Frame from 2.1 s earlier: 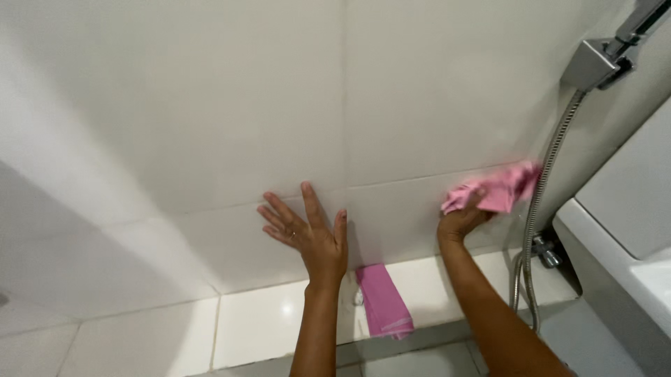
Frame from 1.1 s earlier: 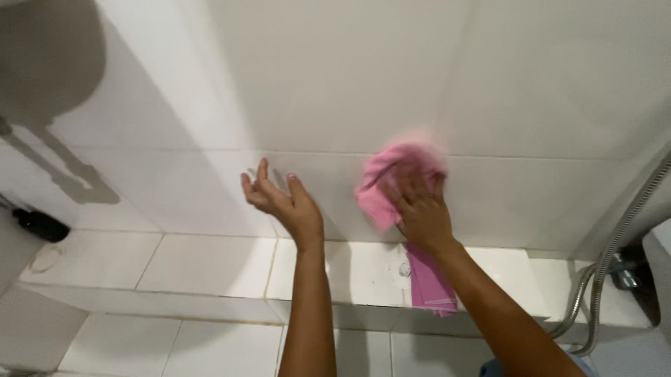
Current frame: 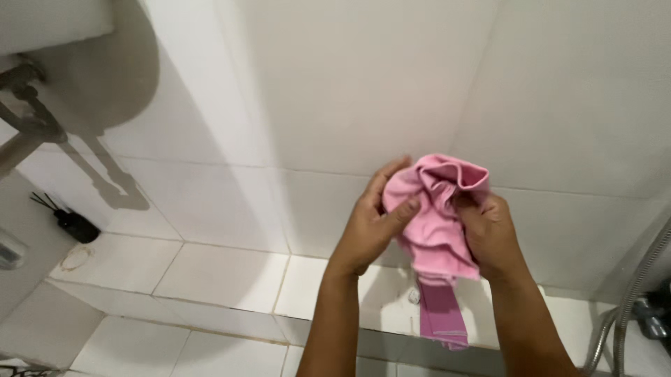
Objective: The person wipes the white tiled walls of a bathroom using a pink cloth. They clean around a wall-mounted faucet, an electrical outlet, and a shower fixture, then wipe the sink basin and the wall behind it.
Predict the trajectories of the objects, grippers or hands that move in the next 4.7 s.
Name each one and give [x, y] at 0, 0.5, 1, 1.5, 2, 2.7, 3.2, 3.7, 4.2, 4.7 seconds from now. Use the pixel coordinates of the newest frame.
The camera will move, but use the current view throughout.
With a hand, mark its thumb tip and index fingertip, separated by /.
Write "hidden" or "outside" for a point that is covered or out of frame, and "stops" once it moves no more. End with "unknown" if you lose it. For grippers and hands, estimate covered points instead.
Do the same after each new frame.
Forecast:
light pink cloth: [437, 214] [454, 199] [428, 218] [390, 236] [432, 231] [414, 223] [410, 223] [453, 232] [420, 234] [410, 224]
left hand: [421, 205]/[409, 169] [418, 189]/[406, 183] [388, 191]/[400, 183] [335, 177]/[333, 166] [372, 199]/[353, 194] [371, 190]/[371, 186] [361, 185]/[360, 190] [415, 234]/[387, 153] [383, 209]/[348, 146] [364, 248]/[382, 198]
right hand: [448, 197]/[442, 206] [478, 188]/[472, 181] [457, 210]/[448, 190] [428, 245]/[443, 251] [474, 195]/[473, 164] [466, 199]/[476, 166] [472, 194]/[484, 188] [502, 177]/[519, 158] [452, 225]/[487, 148] [446, 231]/[457, 165]

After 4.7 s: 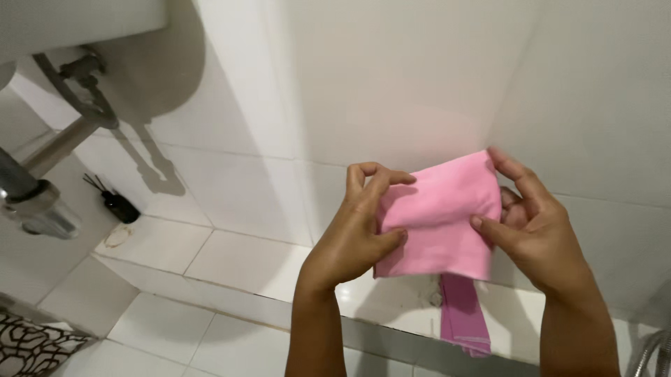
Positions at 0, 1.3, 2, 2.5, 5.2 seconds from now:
light pink cloth: [440, 218] [422, 209] [375, 184] [280, 165] [413, 178]
left hand: [393, 238]/[414, 190] [388, 213]/[373, 186] [372, 189]/[367, 173] [309, 171]/[306, 161] [356, 204]/[307, 205]
right hand: [477, 227]/[493, 161] [460, 198]/[466, 184] [370, 232]/[357, 215] [317, 213]/[312, 194] [408, 205]/[392, 191]

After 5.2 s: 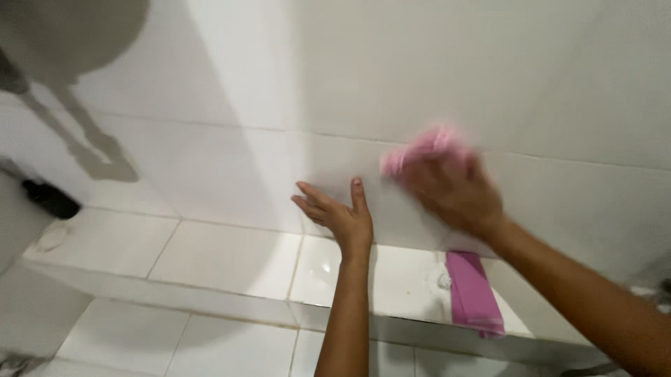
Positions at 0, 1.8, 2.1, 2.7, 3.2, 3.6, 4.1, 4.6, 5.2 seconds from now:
light pink cloth: [432, 153] outside [510, 148] [423, 107] [291, 143] [214, 89] outside outside outside
left hand: [361, 186]/[300, 189] [407, 216]/[408, 185] [391, 207]/[382, 176] [252, 225]/[242, 218] [259, 224]/[251, 215] [255, 221]/[246, 210] [270, 209]/[269, 196] [271, 192]/[284, 178] [273, 190]/[287, 176]
right hand: [423, 184]/[408, 169] outside [458, 184]/[459, 150] [398, 170]/[380, 143] [291, 172]/[256, 154] [255, 94]/[196, 88] outside outside outside

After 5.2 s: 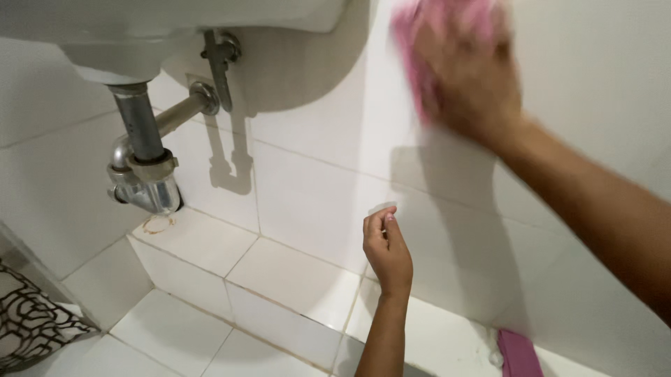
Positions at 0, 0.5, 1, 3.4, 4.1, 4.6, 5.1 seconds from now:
light pink cloth: [440, 37] [437, 31] [442, 67] [460, 187] [437, 21] outside outside
left hand: [387, 224]/[398, 216] [389, 219]/[401, 212] [386, 221]/[399, 213] [463, 253]/[412, 204] [453, 251]/[413, 203] [423, 253]/[397, 215] [320, 211]/[310, 196]
right hand: [424, 66]/[411, 20] [437, 62]/[419, 27] [443, 93]/[429, 62] [477, 221]/[449, 201] [447, 46]/[442, 27] outside outside

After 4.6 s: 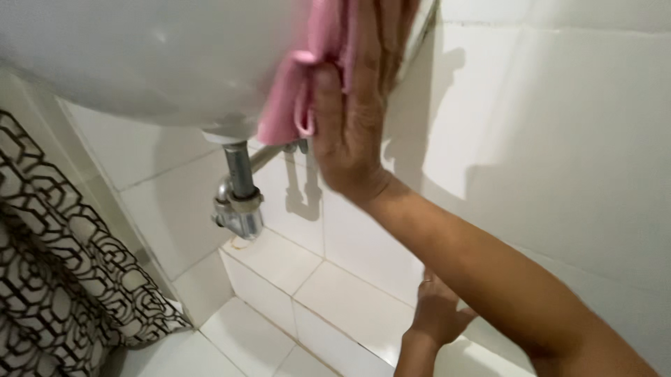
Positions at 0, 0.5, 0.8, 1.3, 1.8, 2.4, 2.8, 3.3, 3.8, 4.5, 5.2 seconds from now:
light pink cloth: [309, 73] [320, 77] [396, 58] [31, 35] [350, 28] [148, 1] [350, 19] outside [396, 105] [426, 60] [430, 76]
left hand: [484, 307]/[456, 262] [375, 253]/[367, 237] [378, 252]/[372, 235] [367, 252]/[363, 236] [363, 255]/[359, 240] [393, 253]/[380, 235] [404, 254]/[398, 239] [227, 293]/[222, 279] [265, 312]/[263, 294] [235, 302]/[229, 277] [397, 15]/outside
right hand: [339, 79]/[363, 22] [340, 83]/[366, 43] [398, 68]/[438, 18] [44, 69]/outside [361, 66]/[311, 57] outside outside/[396, 24] outside [389, 123]/[410, 89] [441, 39]/[437, 33] [442, 66]/[429, 51]

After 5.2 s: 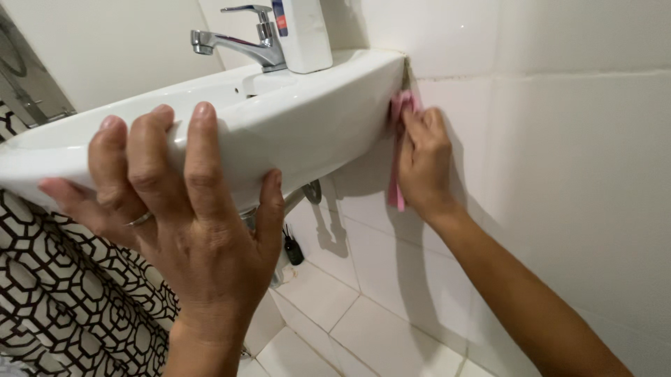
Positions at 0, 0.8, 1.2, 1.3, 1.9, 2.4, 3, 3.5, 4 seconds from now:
light pink cloth: [399, 136] [347, 184] [331, 167] [309, 186] [239, 220] [232, 204] [157, 133] outside [82, 146]
left hand: [270, 170]/[202, 120] [216, 210]/[203, 143] [198, 221]/[208, 149] [195, 206]/[149, 139] [105, 231]/[49, 152] [71, 233]/[39, 163] outside outside/[83, 340] outside/[175, 372]
right hand: [410, 125]/[395, 113] [363, 179]/[381, 150] [327, 191]/[329, 168] [291, 198]/[290, 186] [185, 258]/[170, 257] [219, 234]/[192, 235] [183, 198]/[147, 161] outside [3, 150]/[40, 135]

